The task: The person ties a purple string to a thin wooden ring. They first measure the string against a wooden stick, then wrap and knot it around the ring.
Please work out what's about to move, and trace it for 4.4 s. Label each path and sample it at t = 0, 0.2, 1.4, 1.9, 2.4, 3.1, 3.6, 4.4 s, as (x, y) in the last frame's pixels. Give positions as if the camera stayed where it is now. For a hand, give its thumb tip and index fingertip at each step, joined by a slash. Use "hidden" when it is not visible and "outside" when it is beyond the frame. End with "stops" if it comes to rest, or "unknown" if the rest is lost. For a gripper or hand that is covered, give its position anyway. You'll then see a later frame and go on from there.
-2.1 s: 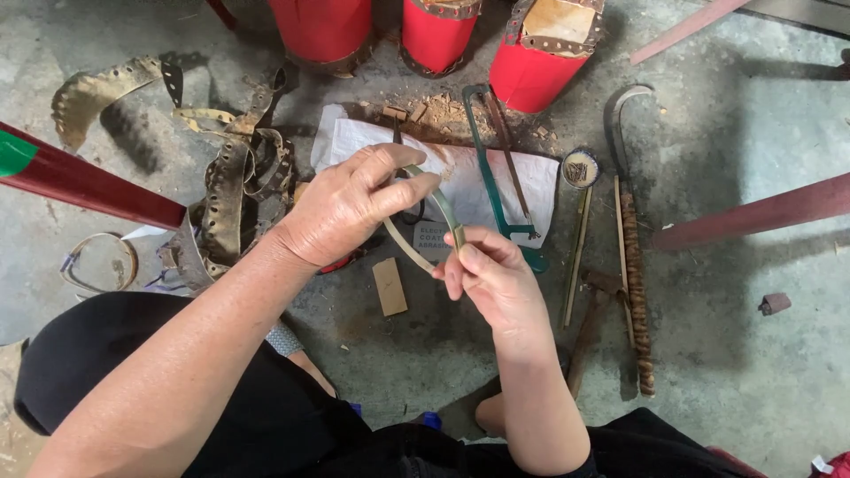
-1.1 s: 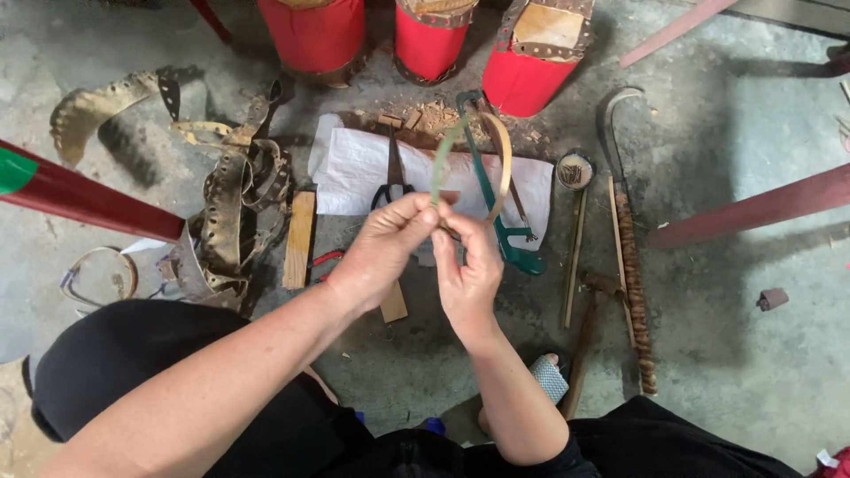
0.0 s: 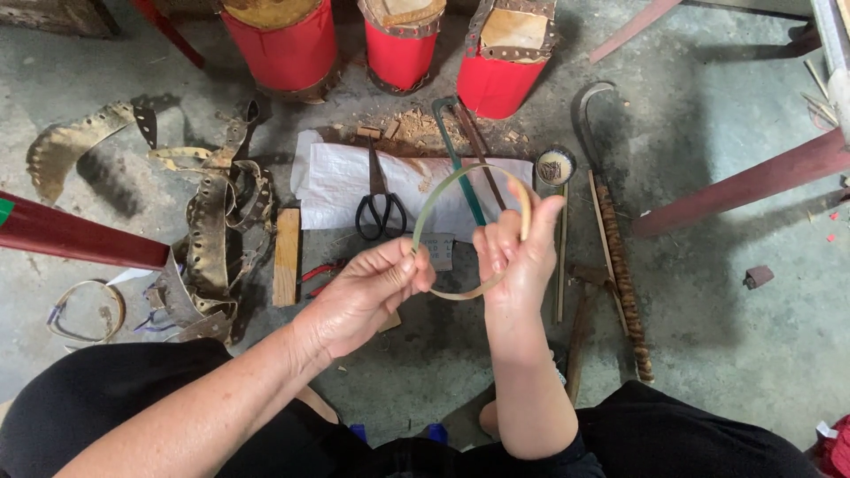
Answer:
thin bendable bamboo strip: (518, 190) (497, 199) (437, 151) (465, 152) (455, 165) (467, 146) (442, 145) (377, 141)
left hand: (413, 255)/(426, 268) (384, 228)/(400, 241) (383, 214)/(403, 221) (386, 215)/(406, 216) (407, 224)/(421, 224) (424, 218)/(441, 219) (409, 219)/(430, 226) (365, 228)/(391, 247)
right hand: (563, 207)/(508, 184) (465, 261)/(544, 165) (410, 261)/(404, 246) (408, 259)/(410, 252) (413, 250)/(429, 241) (432, 242)/(440, 239) (427, 243)/(419, 251) (389, 238)/(383, 236)

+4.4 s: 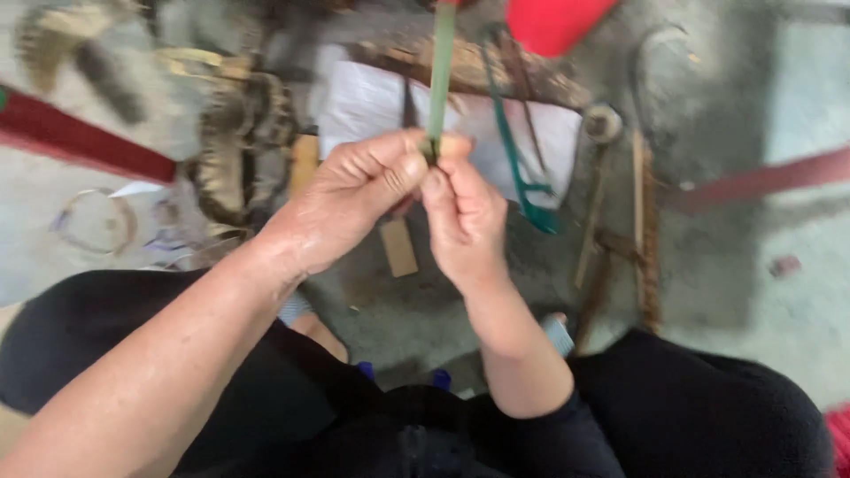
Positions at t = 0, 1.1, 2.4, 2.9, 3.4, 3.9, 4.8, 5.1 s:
thin bendable bamboo strip: (442, 53) (386, 237) hidden (355, 235) (286, 176) (413, 71) (479, 30) (510, 55)
purple string: (165, 243) (165, 243) (169, 226) (109, 206) (268, 40) (535, 51) (499, 148) (537, 138)
left hand: (424, 161)/(447, 188) (346, 335)/(364, 336) unknown
right hand: (435, 177)/(426, 174) (350, 233)/(351, 208) (201, 271)/(189, 258) (148, 227)/(131, 226) (339, 83)/(333, 43) (494, 173)/(479, 142) (494, 207)/(484, 190) (535, 134)/(523, 121)

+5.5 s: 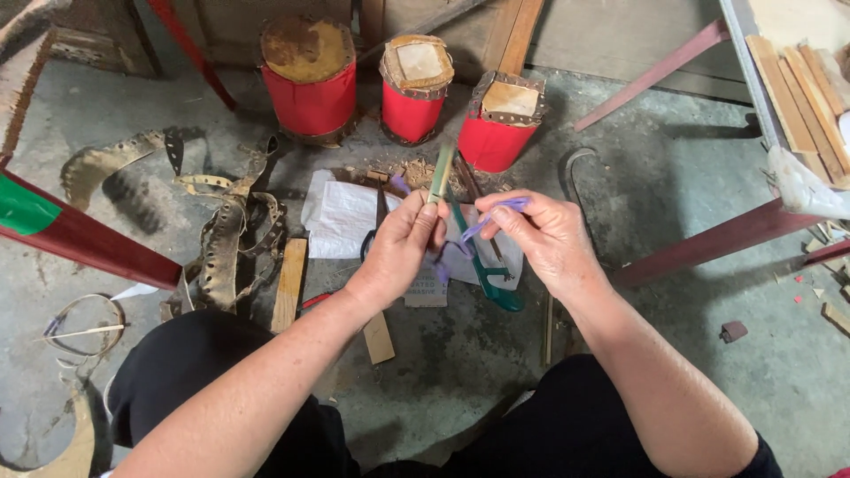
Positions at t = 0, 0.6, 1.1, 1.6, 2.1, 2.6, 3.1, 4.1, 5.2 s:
thin bendable bamboo strip: (441, 173) (459, 280) (427, 306) (419, 290) (427, 240) (417, 281) (416, 297) (426, 238) (320, 245)
purple string: (475, 228) (476, 267) (457, 284) (453, 264) (461, 227) (461, 233) (459, 233) (458, 224) (451, 202)
left hand: (433, 204)/(448, 219) (457, 226)/(460, 257) (459, 231)/(464, 251) (443, 203)/(450, 224) (465, 233)/(463, 228) (454, 225)/(455, 234) (457, 225)/(457, 231) (456, 235)/(445, 240) (309, 158)/(306, 161)
right hand: (497, 210)/(479, 205) (490, 214)/(481, 220) (476, 221)/(472, 222) (467, 237)/(456, 236) (472, 241)/(466, 238) (475, 240)/(467, 241) (467, 238)/(459, 239) (468, 245)/(465, 243) (606, 194)/(607, 191)

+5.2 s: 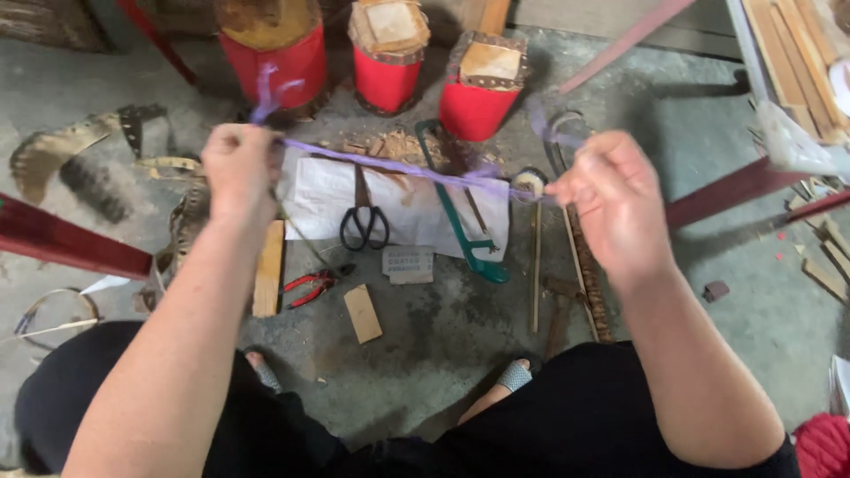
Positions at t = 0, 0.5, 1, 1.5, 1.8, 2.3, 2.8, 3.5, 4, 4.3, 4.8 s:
thin bendable bamboo strip: (292, 226) (289, 227) (257, 209) (351, 265) (444, 320) (466, 325) (449, 311) (434, 287) (424, 270) (418, 260) (418, 260)
purple string: (425, 174) (448, 158) (458, 149) (550, 209) (541, 209) (533, 225) (493, 216) (502, 202) (491, 206) (498, 208) (488, 208)
left hand: (271, 133)/(268, 137) (249, 158)/(244, 160) (246, 159)/(237, 157) (431, 226)/(483, 163) (503, 272)/(526, 235) (479, 249)/(494, 273) (461, 229)/(475, 248) (468, 232)/(461, 242) (452, 238)/(448, 243) (443, 223)/(451, 217) (454, 232)/(455, 227)
right hand: (586, 159)/(587, 155) (677, 123)/(695, 125) (718, 101)/(744, 100) (614, 130)/(599, 127) (647, 122)/(636, 118) (675, 114)/(672, 110) (497, 228)/(478, 183) (552, 191)/(530, 203) (519, 202)/(518, 202) (539, 202)/(546, 206) (526, 197)/(525, 203)

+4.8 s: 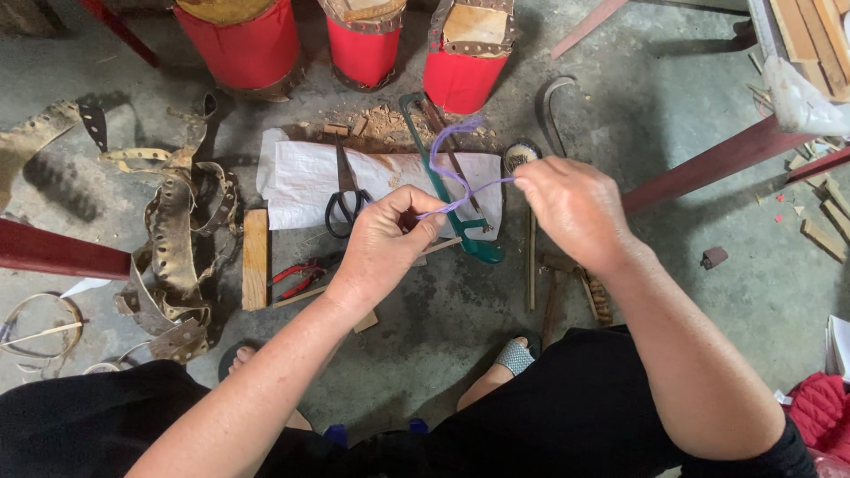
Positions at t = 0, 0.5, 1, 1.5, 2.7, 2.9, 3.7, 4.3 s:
purple string: (478, 190) (480, 179) (511, 156) (531, 166) (573, 202) (578, 206) (457, 192) (454, 258)
purple string offcut: hidden hidden (434, 233) (456, 303) (90, 272) (106, 309) (70, 319) (70, 319)
left hand: (442, 218)/(443, 212) (425, 188)/(423, 205) (378, 172)/(402, 191) (470, 283)/(490, 295) (84, 310)/(64, 305) (58, 305)/(8, 283) (358, 225)/(373, 242) (430, 248)/(422, 263)
right hand: (518, 175)/(518, 181) (525, 172)/(529, 179) (584, 134)/(586, 143) (573, 125)/(566, 131) unknown

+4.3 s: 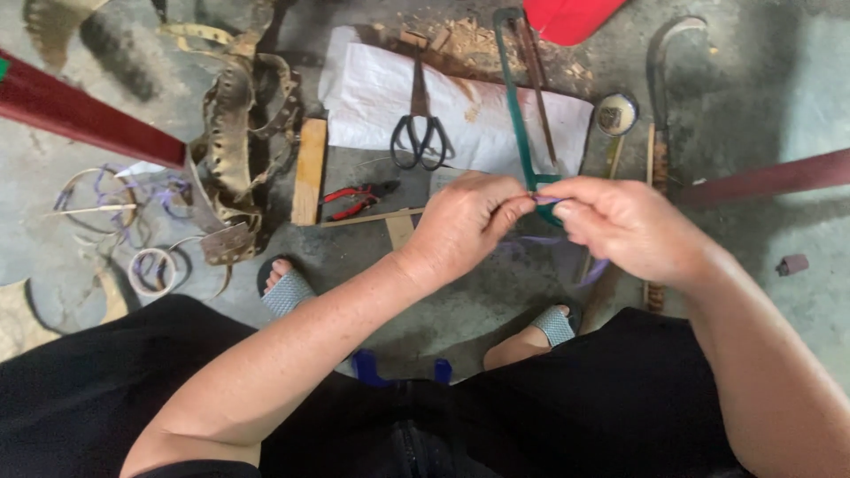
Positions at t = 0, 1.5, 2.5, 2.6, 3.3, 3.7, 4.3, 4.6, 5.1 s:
thin bendable bamboo strip: (405, 212) (443, 141) (443, 148) (443, 166) (444, 184) (438, 187) (443, 189) (450, 188) (510, 213)
purple string: (551, 219) (506, 259) (595, 272) (605, 265) (597, 282) (583, 293) (552, 295) (550, 296) (606, 328)
left hand: (531, 203)/(512, 218) (435, 44)/(436, 13) (434, 77)/(460, 5) (456, 112)/(490, 70) (466, 142)/(513, 138) (460, 139)/(504, 138) (459, 152)/(479, 158) (468, 157)/(477, 165) (477, 115)/(479, 149)
right hand: (562, 212)/(534, 205) (521, 313)/(509, 271) (691, 163)/(600, 213) (662, 163)/(586, 196) (600, 224)/(552, 210) (574, 241)/(528, 227) (542, 250)/(489, 241) (542, 250)/(492, 247) (531, 237)/(498, 234)

